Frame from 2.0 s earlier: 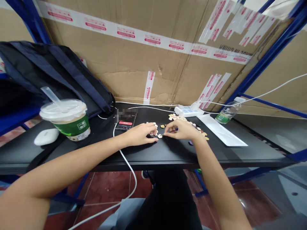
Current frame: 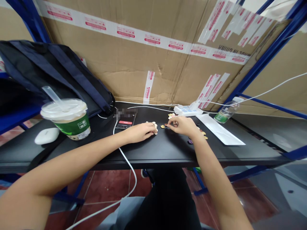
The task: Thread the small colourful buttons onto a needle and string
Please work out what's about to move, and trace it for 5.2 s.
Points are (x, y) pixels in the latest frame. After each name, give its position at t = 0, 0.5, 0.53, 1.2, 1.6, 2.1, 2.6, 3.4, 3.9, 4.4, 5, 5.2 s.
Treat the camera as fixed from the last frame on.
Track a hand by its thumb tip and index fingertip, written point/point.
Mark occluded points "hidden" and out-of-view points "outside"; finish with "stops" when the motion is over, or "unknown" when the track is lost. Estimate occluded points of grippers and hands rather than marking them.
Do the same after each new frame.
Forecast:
thin sewing needle: (166, 126) (161, 134) (160, 135) (166, 127) (169, 124) (165, 134) (161, 139) (167, 123) (167, 123) hidden hidden hidden
yellow button: (163, 127) (159, 135) (157, 136) stops
red-brown button: hidden hidden hidden (166, 125) (166, 125) (162, 135) (159, 140) (158, 141) (158, 140) (157, 131) stops
left hand: (153, 133)/(157, 136) (158, 139)/(154, 136) (157, 140)/(154, 137) (152, 138)/(153, 136) (152, 138)/(153, 136) (153, 138)/(154, 136) (157, 143)/(157, 141) (154, 137)/(157, 134) (156, 134)/(155, 130) (158, 134)/(156, 131) stops
right hand: (169, 126)/(170, 126) (164, 134)/(164, 134) (164, 134)/(163, 134) (169, 125)/(170, 126) (173, 124)/(173, 125) (167, 134)/(168, 135) (164, 141)/(163, 140) (172, 125)/(171, 125) (158, 145)/(159, 140) (158, 135)/(158, 132) stops

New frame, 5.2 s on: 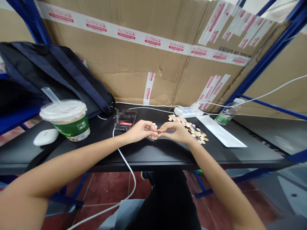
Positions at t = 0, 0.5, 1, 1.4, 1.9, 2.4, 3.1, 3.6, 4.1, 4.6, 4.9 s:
left hand: (160, 135)/(156, 134) (155, 134)/(155, 134) (154, 139)/(152, 137) (156, 137)/(155, 137) (159, 135)/(157, 134) (160, 134)/(157, 132) (153, 134)/(152, 134) (153, 135)/(152, 135) (153, 137)/(152, 136) (155, 137)/(155, 136) (155, 136)/(156, 135)
right hand: (160, 137)/(160, 135) (163, 130)/(164, 129) (155, 143)/(157, 139) (157, 139)/(157, 138) (158, 138)/(158, 137) (158, 137)/(160, 138) (167, 131)/(166, 132) (166, 128)/(165, 130) (158, 137)/(156, 136) stops

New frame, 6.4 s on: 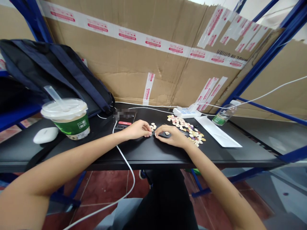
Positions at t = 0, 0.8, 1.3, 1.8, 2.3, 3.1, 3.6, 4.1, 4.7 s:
left hand: (153, 135)/(152, 134) (158, 136)/(154, 135) (157, 135)/(156, 135) (149, 130)/(150, 132) (150, 136)/(153, 135) (156, 136)/(154, 131) (154, 139)/(155, 131) (148, 129)/(149, 128) (153, 137)/(155, 135)
right hand: (158, 138)/(156, 137) (157, 138)/(157, 138) (157, 138)/(156, 136) (162, 133)/(161, 134) (158, 138)/(156, 139) (158, 137)/(154, 138) (157, 139)/(155, 140) (162, 133)/(161, 133) (157, 137)/(156, 137)

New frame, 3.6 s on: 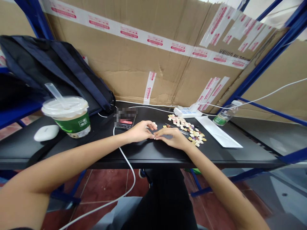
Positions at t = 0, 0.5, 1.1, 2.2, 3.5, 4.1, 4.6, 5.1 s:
left hand: (154, 138)/(156, 130) (149, 128)/(150, 128) (153, 136)/(156, 135) (152, 135)/(152, 133) (151, 128)/(153, 127) (149, 130)/(150, 129) (159, 133)/(158, 133) (159, 132)/(157, 134)
right hand: (158, 138)/(156, 140) (163, 132)/(162, 133) (158, 136)/(157, 136) (158, 137)/(155, 136) (160, 135)/(157, 135) (164, 132)/(161, 131) (161, 133)/(157, 131) (161, 133)/(157, 131)

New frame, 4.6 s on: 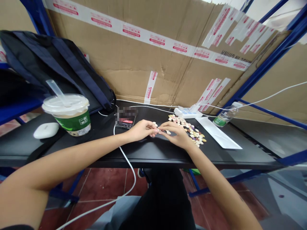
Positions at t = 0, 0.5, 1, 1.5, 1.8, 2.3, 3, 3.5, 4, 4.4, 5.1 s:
left hand: (159, 132)/(158, 133) (160, 132)/(157, 134) (147, 126)/(147, 128) (150, 131)/(150, 134) (153, 134)/(153, 133) (153, 133)/(153, 133) (156, 132)/(156, 132) (157, 132)/(157, 133) (147, 126)/(147, 126) (150, 130)/(151, 131) (150, 133)/(148, 132)
right hand: (161, 133)/(157, 131) (162, 133)/(158, 131) (165, 132)/(164, 132) (160, 131)/(156, 129) (159, 136)/(158, 136) (163, 133)/(158, 131) (159, 135)/(155, 132) (160, 135)/(156, 136) (164, 133)/(162, 132) (157, 133)/(150, 128) (158, 132)/(153, 132)

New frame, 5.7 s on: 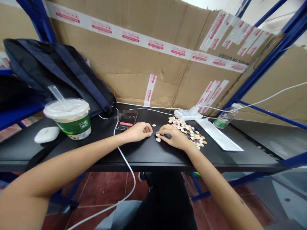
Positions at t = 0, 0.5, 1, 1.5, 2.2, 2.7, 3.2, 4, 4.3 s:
cream patterned button: (158, 139) (158, 139) (158, 139) (158, 139) (158, 139) (158, 139) (158, 139) (164, 138) (166, 137)
left hand: (152, 135)/(152, 135) (152, 136)/(152, 134) (155, 134)/(154, 134) (157, 134)/(155, 134) (159, 136)/(156, 136) (154, 134)/(156, 133) (159, 142)/(163, 140) (158, 142)/(160, 138) (150, 130)/(150, 124)
right hand: (159, 137)/(156, 136) (162, 134)/(157, 133) (161, 135)/(158, 131) (160, 137)/(156, 133) (160, 140)/(157, 140) (168, 132)/(164, 131) (170, 136)/(167, 133) (162, 139)/(158, 135) (162, 131)/(159, 128)

